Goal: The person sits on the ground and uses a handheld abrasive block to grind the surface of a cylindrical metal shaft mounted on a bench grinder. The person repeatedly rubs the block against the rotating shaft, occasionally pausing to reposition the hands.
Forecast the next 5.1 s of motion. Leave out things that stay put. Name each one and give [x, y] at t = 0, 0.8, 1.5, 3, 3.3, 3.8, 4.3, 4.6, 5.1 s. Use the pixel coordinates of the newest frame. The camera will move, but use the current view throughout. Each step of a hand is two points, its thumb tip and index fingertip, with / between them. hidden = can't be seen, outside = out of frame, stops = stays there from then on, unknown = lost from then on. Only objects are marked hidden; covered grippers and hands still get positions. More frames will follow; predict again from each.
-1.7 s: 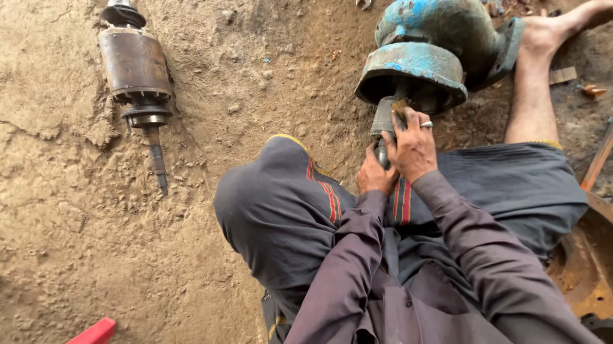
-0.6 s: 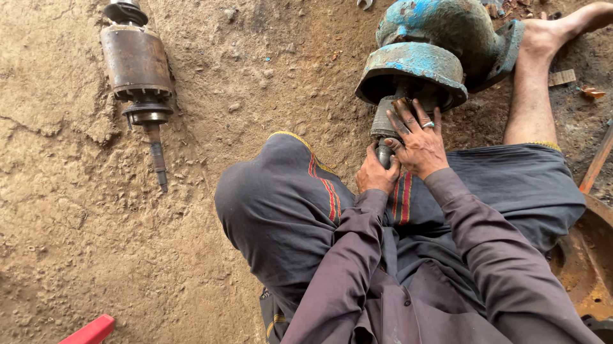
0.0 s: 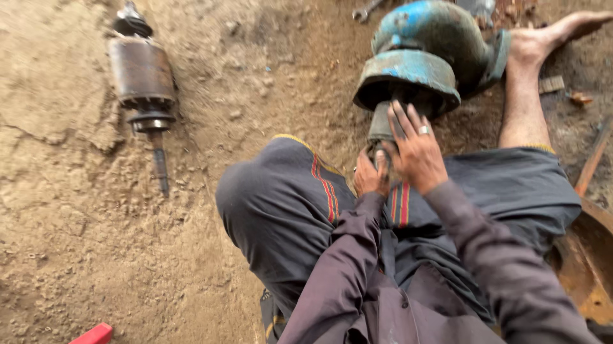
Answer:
grey cylindrical rotor shaft of a blue pump: [385, 123] [398, 121] [401, 123] [404, 128] [408, 129] [406, 128] [403, 130] [396, 128] [394, 128]
left hand: [380, 151]/[367, 145] [392, 137]/[389, 138] [395, 140]/[393, 141] [411, 163]/[409, 157] [415, 167]/[418, 159] [397, 143]/[393, 139] [411, 152]/[408, 149] [383, 152]/[368, 149] [384, 161]/[378, 166]
right hand: [387, 142]/[393, 110] [466, 140]/[449, 146] [465, 139]/[454, 155] [431, 187]/[436, 167] [421, 188]/[418, 172] [473, 169]/[433, 148] [452, 177]/[432, 151] [398, 156]/[424, 124] [387, 142]/[413, 113]

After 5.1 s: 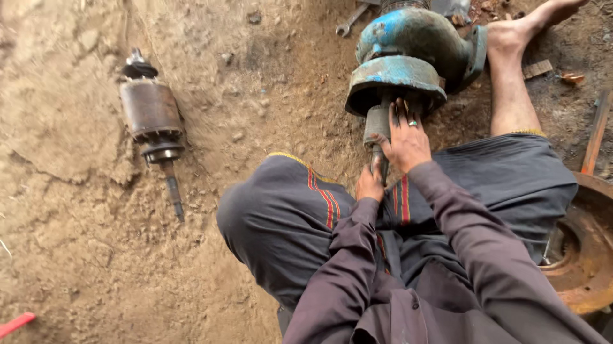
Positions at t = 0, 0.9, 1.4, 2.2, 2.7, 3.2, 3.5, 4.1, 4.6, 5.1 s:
left hand: [377, 160]/[373, 166] [382, 165]/[374, 160] [378, 161]/[374, 166] [391, 167]/[383, 161] [382, 161]/[381, 164] [390, 171]/[380, 169] [389, 174]/[376, 169] [387, 166]/[377, 166] [386, 166]/[378, 166] [386, 175]/[374, 166]
right hand: [372, 141]/[393, 108] [365, 148]/[390, 110] [363, 147]/[385, 112] [358, 148]/[378, 112] [367, 170]/[366, 134] [363, 150]/[378, 116] [359, 153]/[380, 114] [358, 153]/[383, 118] [356, 154]/[379, 114] [348, 153]/[370, 118]

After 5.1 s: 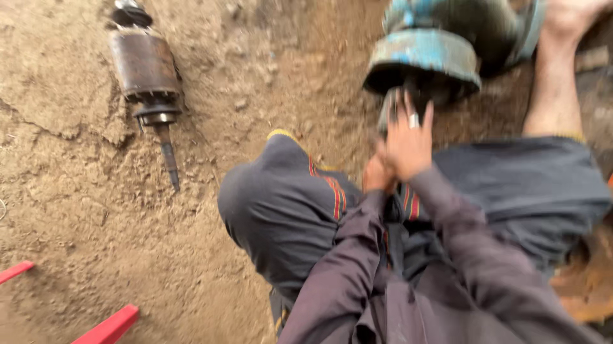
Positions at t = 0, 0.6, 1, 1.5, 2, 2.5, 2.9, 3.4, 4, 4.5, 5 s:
small abrasive pad: hidden hidden hidden hidden hidden hidden [417, 115] [451, 111] hidden hidden hidden
left hand: [398, 163]/[385, 151] [389, 147]/[386, 133] [400, 159]/[387, 148] [408, 167]/[390, 151] [405, 167]/[385, 153] [404, 161]/[388, 158] [409, 163]/[390, 151] [409, 163]/[392, 154] [406, 162]/[390, 153] [405, 162]/[384, 147] [404, 161]/[390, 154]
right hand: [363, 139]/[391, 102] [363, 140]/[390, 103] [365, 146]/[382, 103] [371, 141]/[381, 102] [392, 157]/[398, 105] [385, 148]/[404, 112] [462, 132]/[425, 105] [513, 129]/[469, 102] [385, 157]/[408, 116] [382, 151]/[404, 109] [372, 142]/[399, 105]

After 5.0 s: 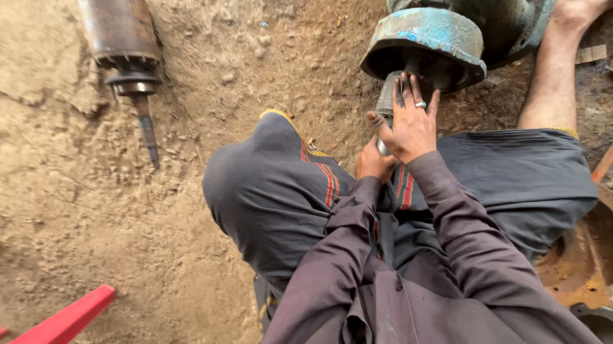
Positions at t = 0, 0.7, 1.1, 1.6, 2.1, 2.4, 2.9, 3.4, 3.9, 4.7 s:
right hand: [367, 127]/[398, 90] [365, 125]/[393, 92] [360, 123]/[386, 90] [369, 127]/[398, 89] [368, 123]/[401, 88] [369, 132]/[400, 86] [369, 120]/[402, 86] [364, 127]/[400, 87] [370, 119]/[402, 82] [369, 110]/[402, 73]

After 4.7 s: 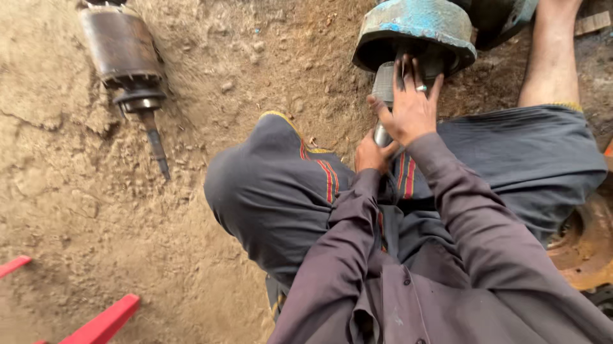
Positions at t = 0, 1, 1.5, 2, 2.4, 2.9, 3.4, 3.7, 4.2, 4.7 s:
grey cylindrical rotor shaft of a blue pump: [390, 86] [389, 90] [389, 92] [397, 89] [409, 91] [408, 91] [406, 90] [407, 90] [411, 91] [413, 88]
small abrasive pad: hidden [486, 127] [459, 130] [480, 125] [498, 121] [521, 115] [495, 139] [488, 135] [468, 125] hidden
left hand: [396, 141]/[379, 131] [356, 93]/[328, 81] [386, 143]/[368, 136] [402, 139]/[386, 132] [414, 139]/[387, 133] [416, 141]/[405, 146] [410, 143]/[393, 138] [411, 143]/[400, 136] [418, 145]/[402, 136] [402, 120]/[396, 128]
right hand: [366, 106]/[397, 66] [486, 156]/[483, 117] [456, 154]/[457, 120] [405, 146]/[424, 106] [442, 112]/[467, 81] [503, 132]/[528, 102] [496, 149]/[497, 130] [498, 144]/[491, 127] [475, 138]/[476, 113] [373, 131]/[399, 86]

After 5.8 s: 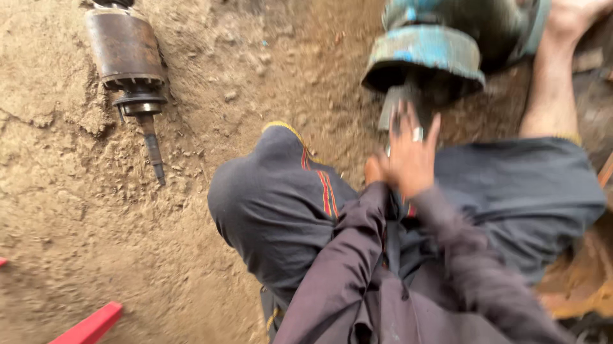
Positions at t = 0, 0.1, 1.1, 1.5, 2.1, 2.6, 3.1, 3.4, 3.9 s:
grey cylindrical rotor shaft of a blue pump: [399, 109] [395, 110] [392, 107] [389, 105] [397, 108] [390, 109] stops
left hand: [396, 149]/[391, 153] [395, 149]/[389, 153] [399, 167]/[366, 143] [398, 165]/[376, 164] [396, 162]/[382, 157] [393, 168]/[381, 164] [393, 163]/[381, 157] [390, 160]/[379, 161] [390, 164]/[378, 161]
right hand: [367, 139]/[394, 103] [368, 134]/[393, 103] [389, 121]/[403, 91] [381, 128]/[395, 95] [368, 145]/[395, 106] [376, 137]/[394, 101] [374, 132]/[403, 98] [369, 142]/[399, 108] [370, 134]/[400, 99]

